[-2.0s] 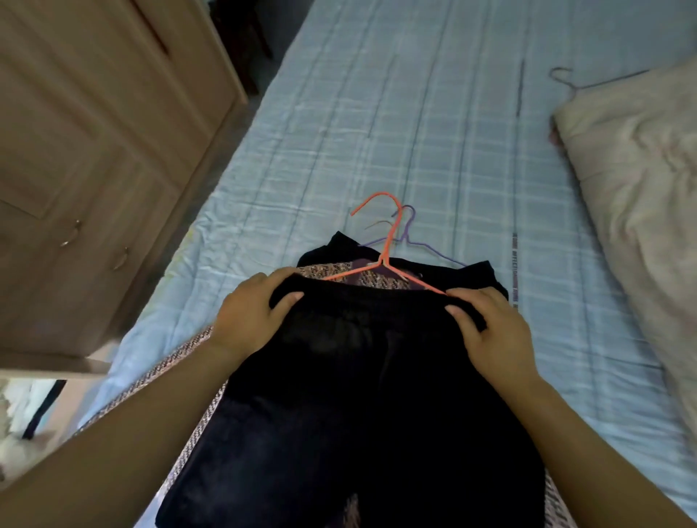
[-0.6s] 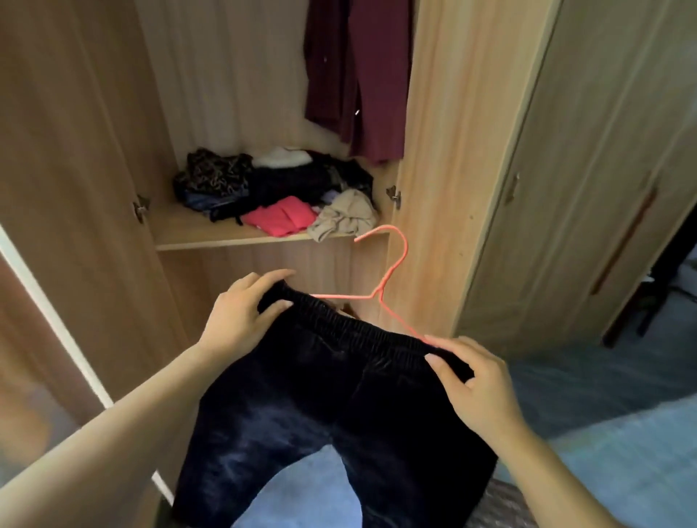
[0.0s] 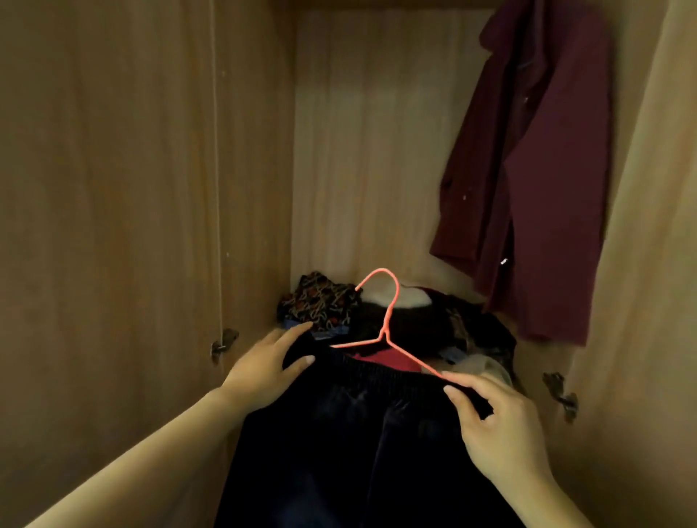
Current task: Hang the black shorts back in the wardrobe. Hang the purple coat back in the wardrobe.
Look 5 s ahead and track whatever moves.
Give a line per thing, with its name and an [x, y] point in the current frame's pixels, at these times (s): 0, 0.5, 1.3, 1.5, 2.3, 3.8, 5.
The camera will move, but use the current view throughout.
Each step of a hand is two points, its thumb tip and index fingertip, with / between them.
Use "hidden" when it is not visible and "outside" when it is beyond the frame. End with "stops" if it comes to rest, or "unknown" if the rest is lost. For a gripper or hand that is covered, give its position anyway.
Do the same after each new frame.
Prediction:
black velvet pants on orange hanger: [365, 457] [377, 245] [360, 154] [358, 130] [352, 99] [336, 144] [336, 144]
left hand: [314, 356]/[313, 320] [310, 177]/[305, 160] [282, 116]/[267, 109] [289, 84]/[274, 73] [282, 64]/[267, 60] [294, 137]/[288, 129] [395, 408]/[404, 391]
right hand: [444, 392]/[437, 380] [415, 160]/[409, 156] [390, 56]/[389, 53] [389, 29]/[389, 25] [386, 3]/[385, 2] [363, 113]/[379, 82] [427, 420]/[458, 412]

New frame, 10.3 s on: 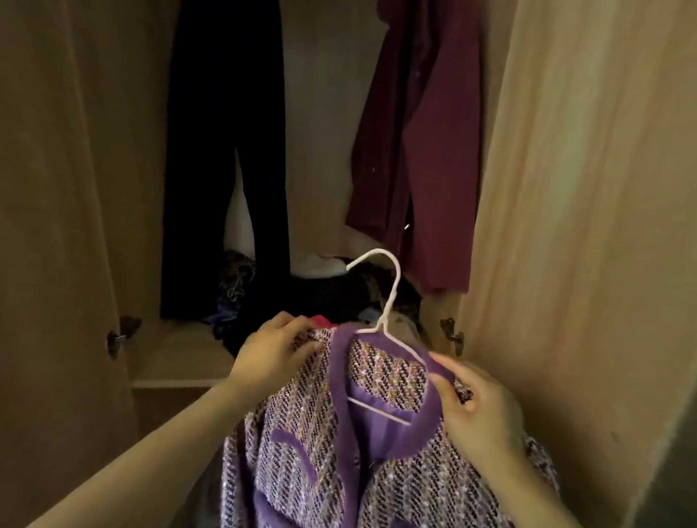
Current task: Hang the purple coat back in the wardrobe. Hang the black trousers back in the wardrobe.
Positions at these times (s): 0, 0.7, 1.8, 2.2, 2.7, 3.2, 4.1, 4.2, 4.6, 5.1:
purple tweed coat on pink hanger: [359, 468] [377, 199] [385, 77] [370, 68] [360, 84] [365, 98] [341, 136] [341, 136] [341, 136] hidden
left hand: [324, 341]/[316, 328] [360, 123]/[361, 115] [370, 40]/[363, 18] [369, 30]/[364, 4] [358, 47]/[352, 23] [364, 64]/[352, 43] [351, 177]/[361, 162] [354, 205]/[367, 192] [384, 341]/[413, 333] unknown
right hand: [429, 377]/[426, 352] [438, 117]/[436, 107] outside outside outside [410, 29]/outside [373, 185]/[388, 159] [375, 211]/[394, 190] [398, 366]/[435, 371] unknown

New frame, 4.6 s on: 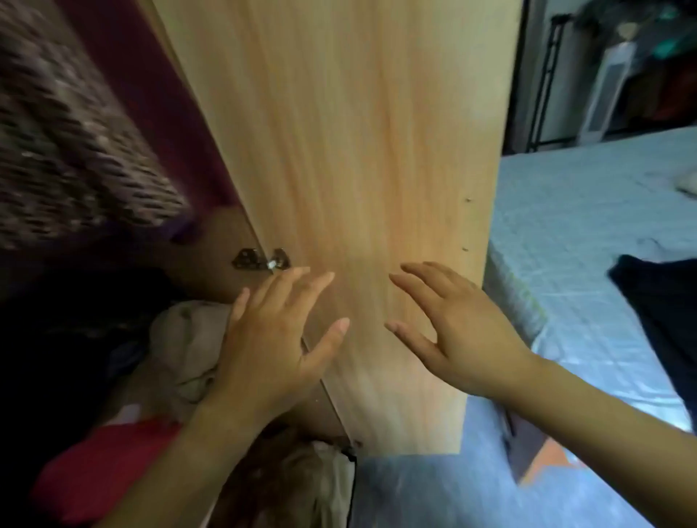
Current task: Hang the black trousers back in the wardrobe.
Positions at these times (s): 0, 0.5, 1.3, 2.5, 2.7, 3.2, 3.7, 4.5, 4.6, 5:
black drawstring trousers on purple hanger: [664, 316] [664, 316] [664, 316] [664, 316] outside outside outside outside outside outside
left hand: [343, 317]/[330, 274] outside outside [667, 263]/[639, 262] [656, 265]/[635, 260] [666, 264]/[638, 265] [664, 267]/[644, 261] outside outside outside
right hand: [387, 318]/[393, 281] outside outside outside outside outside outside outside outside outside

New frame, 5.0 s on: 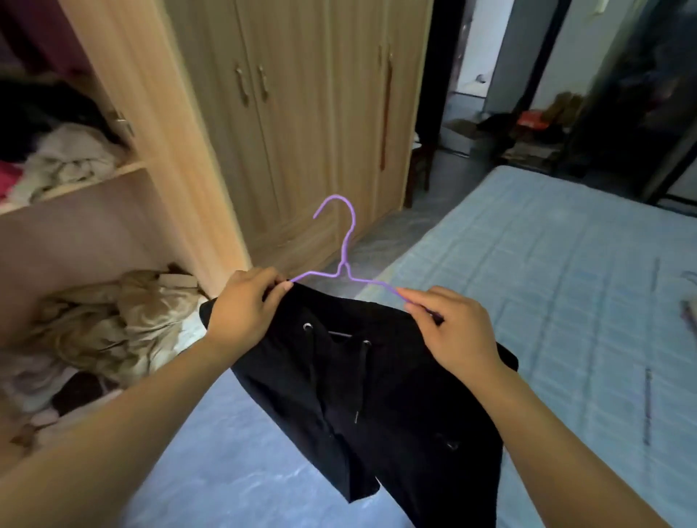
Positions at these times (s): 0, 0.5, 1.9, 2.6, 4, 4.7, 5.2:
black drawstring trousers on purple hanger: [376, 414] [190, 361] outside outside outside outside outside
left hand: [289, 282]/[285, 290] [13, 263]/[9, 244] outside outside outside outside outside
right hand: [410, 305]/[397, 290] [147, 232]/[128, 220] outside outside outside outside outside

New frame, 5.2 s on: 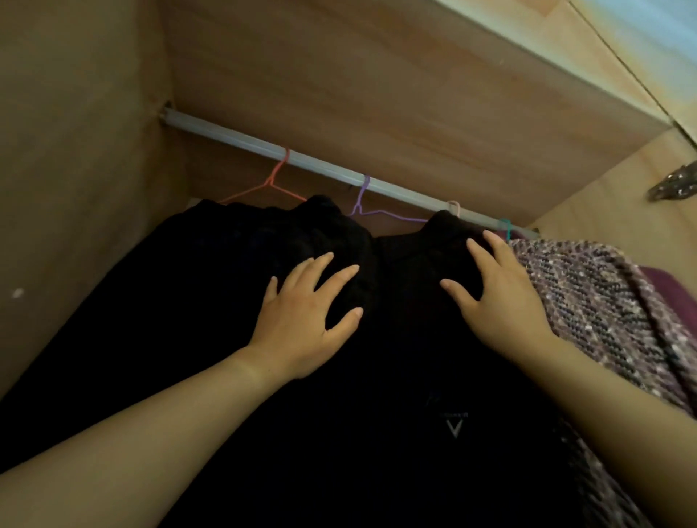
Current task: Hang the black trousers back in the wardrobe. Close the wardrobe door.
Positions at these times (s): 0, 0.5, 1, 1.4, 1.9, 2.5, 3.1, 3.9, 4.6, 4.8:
left hand: [361, 307]/[356, 263] outside/[344, 441] unknown
right hand: [444, 276]/[467, 236] [487, 492]/[490, 407] unknown

